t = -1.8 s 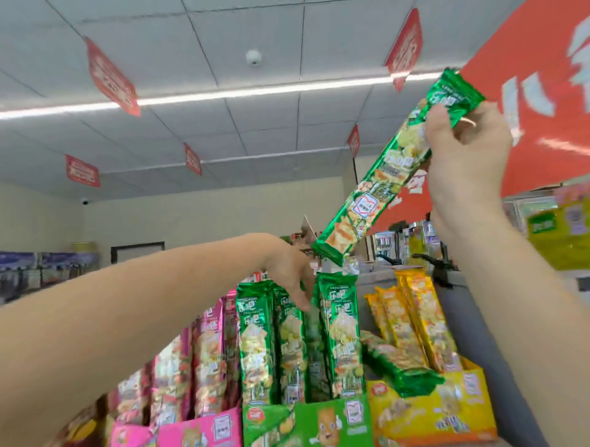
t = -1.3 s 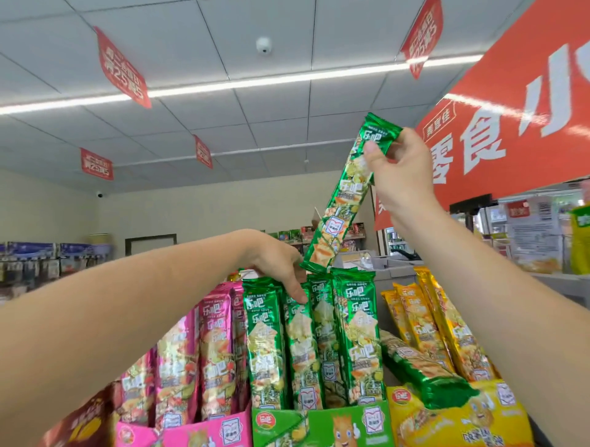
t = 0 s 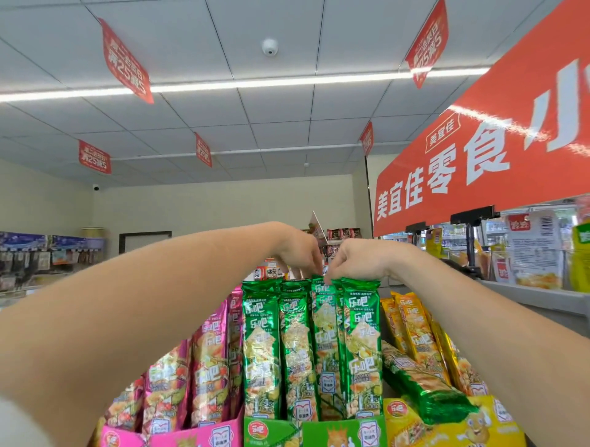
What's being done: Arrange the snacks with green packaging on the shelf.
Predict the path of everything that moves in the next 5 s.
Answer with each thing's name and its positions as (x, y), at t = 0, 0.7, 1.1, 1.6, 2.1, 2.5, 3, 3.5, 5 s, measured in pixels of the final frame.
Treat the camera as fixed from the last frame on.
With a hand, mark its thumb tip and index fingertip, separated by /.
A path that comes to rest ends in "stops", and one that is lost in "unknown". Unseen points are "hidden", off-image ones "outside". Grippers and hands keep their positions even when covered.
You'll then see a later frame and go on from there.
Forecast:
long green chip packet: hidden (316, 265) (306, 216) (381, 155) (506, 347) (505, 403) (483, 375) (418, 385) (432, 267)
long green chip packet: (422, 385) (422, 385) (422, 385) (422, 385) (422, 385) (439, 369) (393, 360) (317, 260) (329, 345)
left hand: (310, 268)/(320, 271) (314, 231)/(311, 237) (293, 152)/(290, 159) (346, 114)/(318, 76) (452, 395)/(434, 344) outside/(485, 441) (416, 280)/(376, 209) (331, 216)/(315, 189) (341, 317)/(343, 260)
right hand: (326, 275)/(329, 291) (331, 273)/(322, 287) (316, 268)/(326, 272) (359, 197)/(372, 186) (461, 363)/(476, 361) (457, 393)/(446, 380) outside/(428, 343) (373, 404)/(385, 347) (386, 291)/(407, 256)

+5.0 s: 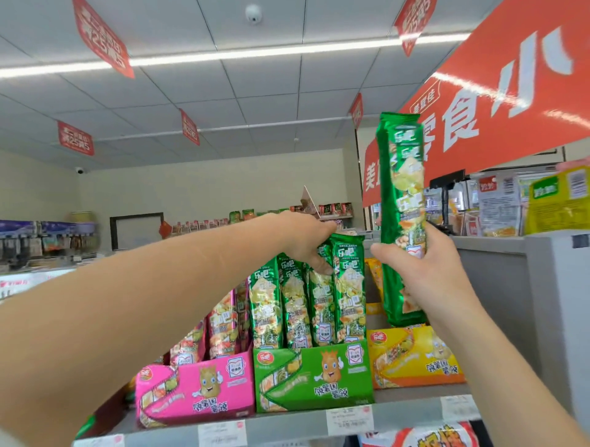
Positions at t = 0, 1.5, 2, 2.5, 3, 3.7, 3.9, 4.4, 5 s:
long green chip packet: (405, 219) (351, 396) (336, 386) (282, 424) outside (299, 419) (294, 436) (314, 401) (349, 343)
left hand: (331, 271)/(333, 224) (369, 399)/(366, 356) (343, 395)/(338, 427) (233, 339)/(295, 325) (184, 325)/(214, 332) (201, 319)/(235, 315) (208, 303)/(245, 305) (260, 365)/(238, 313) outside/(306, 399)

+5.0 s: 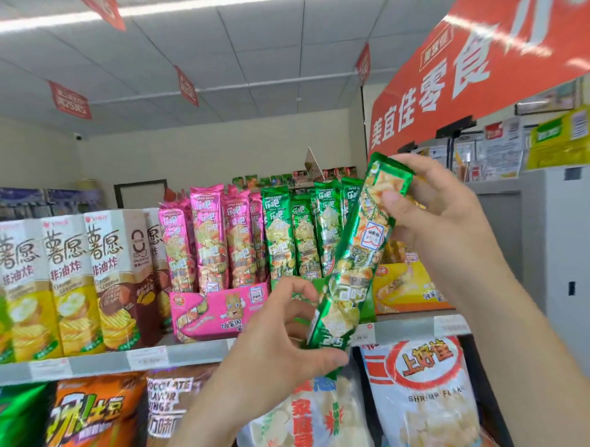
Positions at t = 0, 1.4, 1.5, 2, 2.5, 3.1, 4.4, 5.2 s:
long green chip packet: (358, 258) (332, 218) (333, 230) (332, 248) (329, 250) (332, 247) (311, 238) (311, 238)
long green chip packet: (306, 241) (306, 241) (306, 241) (306, 241) (306, 241) (306, 241) (273, 239) (274, 309)
left hand: (353, 360)/(321, 304) (336, 168)/(337, 165) (334, 184)/(336, 167) (337, 209)/(324, 196) (308, 209)/(303, 196) (313, 223)/(308, 191) (249, 180)/(213, 145) (284, 306)/(300, 297)
right hand: (381, 194)/(384, 166) (329, 193)/(327, 162) (328, 186)/(332, 157) (322, 208)/(331, 191) (316, 216)/(335, 195) (320, 217)/(313, 179) (314, 302)/(291, 268) (295, 373)/(280, 336)

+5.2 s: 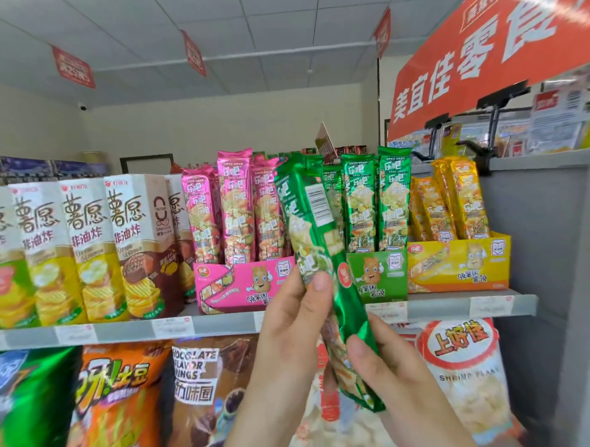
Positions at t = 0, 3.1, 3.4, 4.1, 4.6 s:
long green chip packet: (325, 281) (310, 303) (360, 294) (377, 163) (362, 187)
left hand: (340, 278)/(347, 270) (292, 210)/(289, 207) (389, 251)/(371, 241) (329, 145)/(324, 152) (334, 168)/(325, 163)
right hand: (352, 350)/(323, 311) (298, 400)/(317, 323) (340, 282)/(343, 241) (353, 71)/(361, 98) (333, 118)/(325, 119)

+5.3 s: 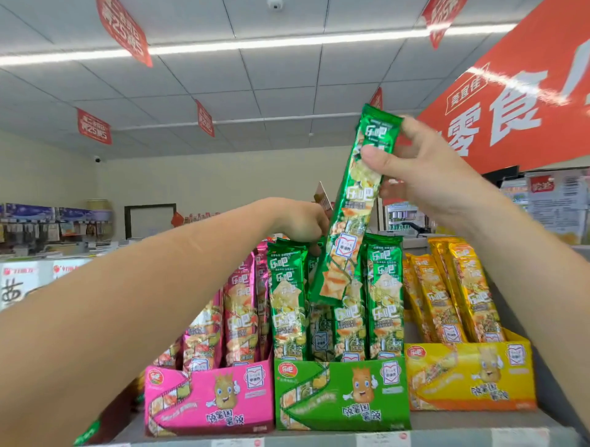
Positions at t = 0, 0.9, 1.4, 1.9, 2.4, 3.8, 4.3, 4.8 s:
long green chip packet: (355, 206) (322, 274) (331, 316) (327, 319) (328, 321) (321, 319) (320, 325) (333, 327)
long green chip packet: (321, 323) (321, 323) (321, 323) (314, 260) (302, 213) (449, 270) (461, 355) (470, 422)
left hand: (316, 235)/(319, 239) (307, 234)/(306, 232) (321, 249)/(327, 241) (338, 221)/(341, 218) (310, 153)/(321, 133) (339, 277)/(340, 256) (341, 281)/(333, 245) (346, 276)/(350, 243)
right hand: (359, 154)/(364, 135) (312, 246)/(324, 208) (328, 266)/(323, 257) (317, 263)/(316, 262) (335, 311)/(324, 245) (474, 311)/(441, 278) unknown

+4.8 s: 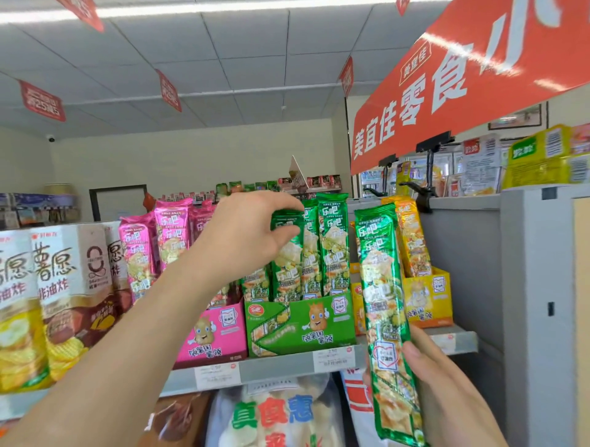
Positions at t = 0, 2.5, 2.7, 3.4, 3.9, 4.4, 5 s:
long green chip packet: (287, 265) (275, 273) stops
long green chip packet: (387, 323) (323, 331) (313, 306) (264, 335) (252, 336) (240, 352) (254, 374)
left hand: (299, 226)/(302, 200) (311, 368)/(315, 333) (335, 381)/(328, 344) (291, 360)/(264, 313) (269, 341)/(258, 311) (223, 293)/(237, 284) (230, 289)/(232, 272)

